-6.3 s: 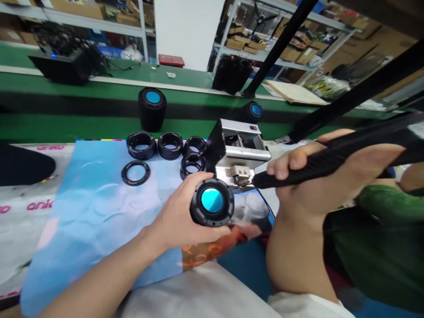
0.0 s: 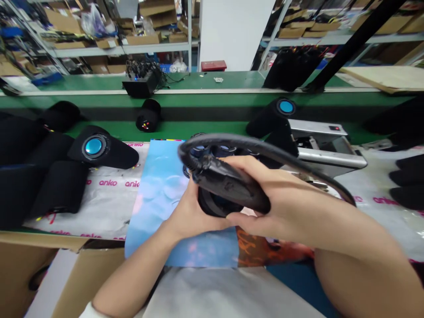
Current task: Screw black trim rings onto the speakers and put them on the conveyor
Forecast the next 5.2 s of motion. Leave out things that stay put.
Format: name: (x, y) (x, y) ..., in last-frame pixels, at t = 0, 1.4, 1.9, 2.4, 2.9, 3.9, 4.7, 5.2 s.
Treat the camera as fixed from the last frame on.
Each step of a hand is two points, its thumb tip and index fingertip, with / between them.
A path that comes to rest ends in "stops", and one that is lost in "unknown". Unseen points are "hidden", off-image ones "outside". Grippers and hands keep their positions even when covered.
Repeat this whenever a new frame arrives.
black electric screwdriver: (229, 184) (271, 183) (258, 184) (257, 188) (246, 200) (260, 179) (295, 173) (331, 163)
black cylindrical speaker with blue end: (213, 201) (224, 190) (224, 189) (223, 189) (219, 188) (225, 188) stops
black trim ring: (217, 196) (224, 190) (220, 191) (219, 191) (216, 189) (222, 190) (236, 180) (260, 164)
left hand: (242, 223)/(221, 182) (247, 218)/(223, 167) (243, 221)/(218, 166) (242, 219)/(217, 165) (251, 221)/(218, 164) (248, 222)/(220, 165) (247, 231)/(216, 160) (250, 224)/(218, 163)
right hand: (231, 210)/(207, 162) (235, 206)/(248, 173) (234, 206)/(240, 178) (231, 206)/(244, 175) (227, 207)/(238, 180) (232, 203)/(238, 172) (239, 198)/(254, 159) (256, 183)/(277, 147)

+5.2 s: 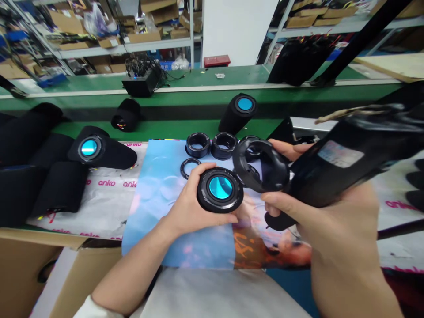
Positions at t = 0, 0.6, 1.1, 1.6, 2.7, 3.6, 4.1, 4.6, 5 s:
black electric screwdriver: (335, 168) (319, 170) (328, 173) (335, 187) (355, 203) (340, 185) (270, 186) (256, 194) (247, 187)
black cylindrical speaker with blue end: (220, 189) (221, 190) (223, 202) (219, 199) (217, 196) (219, 194) (223, 193) (221, 194) (219, 196)
black trim ring: (260, 165) (258, 166) (262, 169) (322, 151) (359, 157) (270, 180) (225, 193) (222, 193) (220, 196)
left hand: (244, 230)/(214, 165) (246, 229)/(215, 165) (245, 244)/(220, 178) (238, 228)/(219, 173) (232, 220)/(214, 172) (241, 225)/(213, 166) (243, 234)/(214, 162) (243, 232)/(216, 162) (245, 237)/(219, 164)
right hand: (251, 187)/(276, 148) (255, 184)/(280, 154) (257, 189)/(283, 156) (380, 167)/(316, 152) outside/(334, 152) (289, 202)/(282, 167) (224, 213)/(239, 176) (226, 208)/(243, 188) (235, 212)/(231, 180)

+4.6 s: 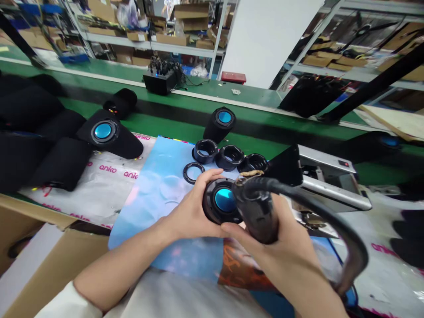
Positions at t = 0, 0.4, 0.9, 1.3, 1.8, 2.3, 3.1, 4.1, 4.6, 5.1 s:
black electric screwdriver: (256, 208) (249, 201) (233, 207) (251, 209) (258, 207) (248, 202) outside hidden hidden hidden
black cylindrical speaker with blue end: (222, 201) (221, 203) (210, 204) (225, 202) (226, 195) (225, 192) (241, 206) (256, 216) (255, 213) (255, 211)
black trim ring: (223, 201) (222, 203) (212, 203) (223, 201) (223, 194) (220, 192) (238, 204) (256, 216) (255, 213) (255, 211)
left hand: (237, 243)/(224, 171) (239, 247)/(226, 173) (234, 235)/(215, 172) (227, 265)/(225, 173) (241, 224)/(230, 171) (221, 226)/(243, 180) (251, 228)/(235, 177) (276, 250)/(260, 192) (276, 250)/(255, 189) (274, 246)/(257, 189)
right hand: (225, 216)/(243, 200) (233, 222)/(233, 190) (227, 214)/(230, 184) (220, 215)/(235, 194) (229, 218)/(234, 188) (224, 215)/(230, 190) unknown

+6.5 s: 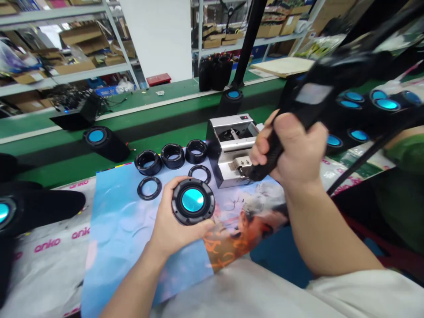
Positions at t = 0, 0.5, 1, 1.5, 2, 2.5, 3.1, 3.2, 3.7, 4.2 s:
black electric screwdriver: (301, 110) (285, 106) (264, 101) (239, 95) (200, 99) hidden (286, 118) (291, 117) (303, 111) (322, 113)
left hand: (216, 219)/(189, 179) (222, 223)/(191, 178) (218, 222)/(191, 177) (224, 227)/(191, 177) (222, 225)/(190, 178) (223, 224)/(190, 178) (219, 221)/(189, 179) stops

